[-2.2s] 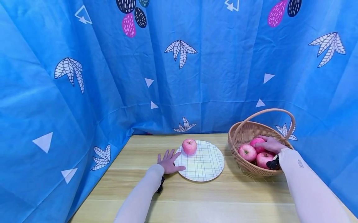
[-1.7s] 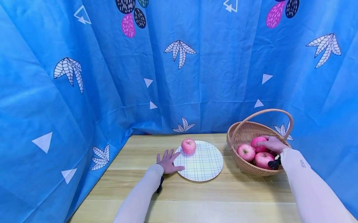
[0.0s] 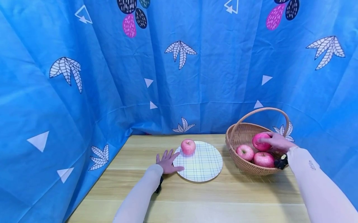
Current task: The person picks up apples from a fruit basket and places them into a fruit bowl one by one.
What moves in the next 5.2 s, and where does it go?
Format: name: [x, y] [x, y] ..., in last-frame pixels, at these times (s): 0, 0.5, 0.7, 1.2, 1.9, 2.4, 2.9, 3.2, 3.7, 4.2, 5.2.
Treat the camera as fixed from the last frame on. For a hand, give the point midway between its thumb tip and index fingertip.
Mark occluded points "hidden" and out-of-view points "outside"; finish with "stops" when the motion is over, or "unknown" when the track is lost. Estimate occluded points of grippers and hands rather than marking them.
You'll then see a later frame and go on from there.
red apple: [261, 142] [264, 141] [265, 141] [266, 140] [267, 141] [263, 142] [258, 143] [253, 145] [242, 146] [233, 146] [217, 145]
right hand: [256, 140] [259, 139] [260, 138] [262, 136] [262, 137] [258, 139] [252, 141] [247, 142] [237, 145] [227, 145] [210, 143]

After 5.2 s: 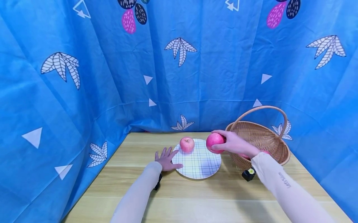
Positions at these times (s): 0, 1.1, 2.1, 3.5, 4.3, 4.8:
red apple: [216, 143] [207, 140] [205, 141] [204, 143] stops
right hand: [209, 141] [202, 137] [201, 139] [200, 138] [201, 142] [200, 141]

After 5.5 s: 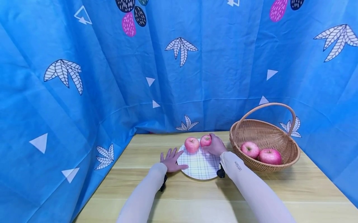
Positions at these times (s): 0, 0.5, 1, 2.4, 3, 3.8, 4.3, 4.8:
right hand: [205, 141] [204, 141] [206, 140] [215, 144] [222, 146] [238, 141] [249, 140] [255, 139]

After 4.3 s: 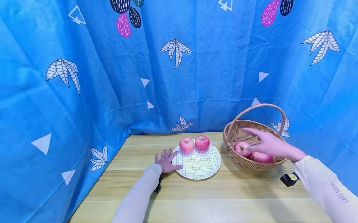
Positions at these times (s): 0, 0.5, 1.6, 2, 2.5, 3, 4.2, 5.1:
right hand: [242, 140] [248, 139] [257, 143] [257, 145] [258, 147] [259, 151] [261, 154] [259, 155]

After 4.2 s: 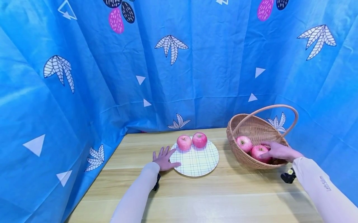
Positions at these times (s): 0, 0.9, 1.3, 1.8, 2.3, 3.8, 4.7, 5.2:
red apple: [261, 154] [259, 153] [260, 153] [260, 153] [261, 153] [258, 144] [258, 140] [252, 140]
right hand: [258, 150] [256, 151] [256, 150] [257, 151] [257, 152] [256, 140] [255, 136] [249, 135]

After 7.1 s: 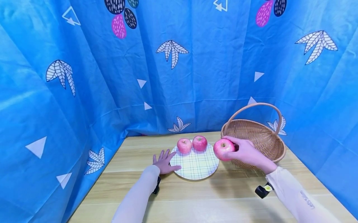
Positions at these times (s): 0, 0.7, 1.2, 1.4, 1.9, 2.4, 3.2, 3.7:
red apple: [224, 150] [216, 151] [211, 153] [208, 154] [203, 155] [196, 156] [191, 158] [189, 158]
right hand: [220, 147] [212, 148] [207, 150] [205, 150] [199, 151] [193, 153] [187, 156] [185, 156]

